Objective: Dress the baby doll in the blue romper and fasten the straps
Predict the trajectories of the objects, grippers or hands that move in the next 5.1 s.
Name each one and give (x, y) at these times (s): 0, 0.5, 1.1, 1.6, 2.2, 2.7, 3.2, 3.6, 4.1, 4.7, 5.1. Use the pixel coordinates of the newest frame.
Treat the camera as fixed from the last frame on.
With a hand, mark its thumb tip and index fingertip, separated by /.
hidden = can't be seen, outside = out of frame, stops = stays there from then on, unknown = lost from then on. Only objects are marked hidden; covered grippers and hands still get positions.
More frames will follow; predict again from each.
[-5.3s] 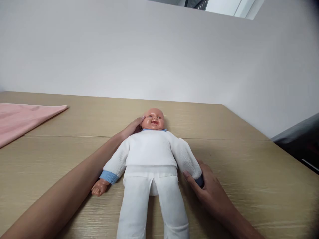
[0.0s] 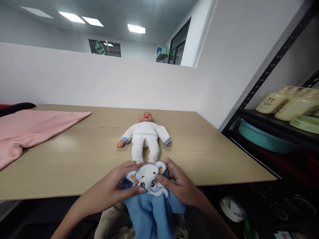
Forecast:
blue elephant romper: (152, 202) (141, 205) (137, 205) (142, 199) (141, 191) (142, 164) (143, 172) (144, 174) (142, 170) (141, 164) (137, 159)
left hand: (141, 189)/(145, 167) (135, 200)/(136, 184) (128, 184)/(135, 187) (132, 191)/(143, 179) (129, 199)/(144, 182) (136, 158)/(136, 151) (133, 170)/(132, 169) (136, 174)/(132, 178) (135, 169)/(133, 156) (137, 163)/(133, 155) (131, 160)/(133, 153)
right hand: (157, 180)/(155, 171) (145, 183)/(140, 167) (146, 190)/(136, 180) (146, 208)/(135, 193) (146, 223)/(135, 178) (142, 159)/(142, 153) (142, 169)/(141, 160) (146, 170)/(145, 163) (143, 171)/(140, 157) (147, 166)/(140, 154) (144, 163)/(139, 153)

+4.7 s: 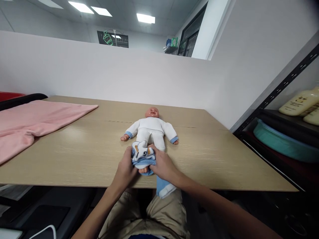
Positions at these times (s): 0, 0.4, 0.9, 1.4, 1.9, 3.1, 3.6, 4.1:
blue elephant romper: (146, 161) (142, 155) (142, 149) (141, 155) (140, 156) (142, 165) (143, 172) (141, 172)
left hand: (141, 160)/(138, 151) (136, 156)/(138, 149) (136, 154)/(139, 140) (138, 157)/(137, 144) (138, 159)/(139, 145) (141, 168)/(141, 161) (144, 181)/(141, 155) (139, 170)/(135, 153)
right hand: (152, 164)/(145, 151) (149, 160)/(144, 150) (151, 152)/(145, 143) (147, 161)/(141, 148) (150, 156)/(140, 146) (149, 170)/(141, 145) (147, 170)/(142, 154) (140, 177)/(140, 154)

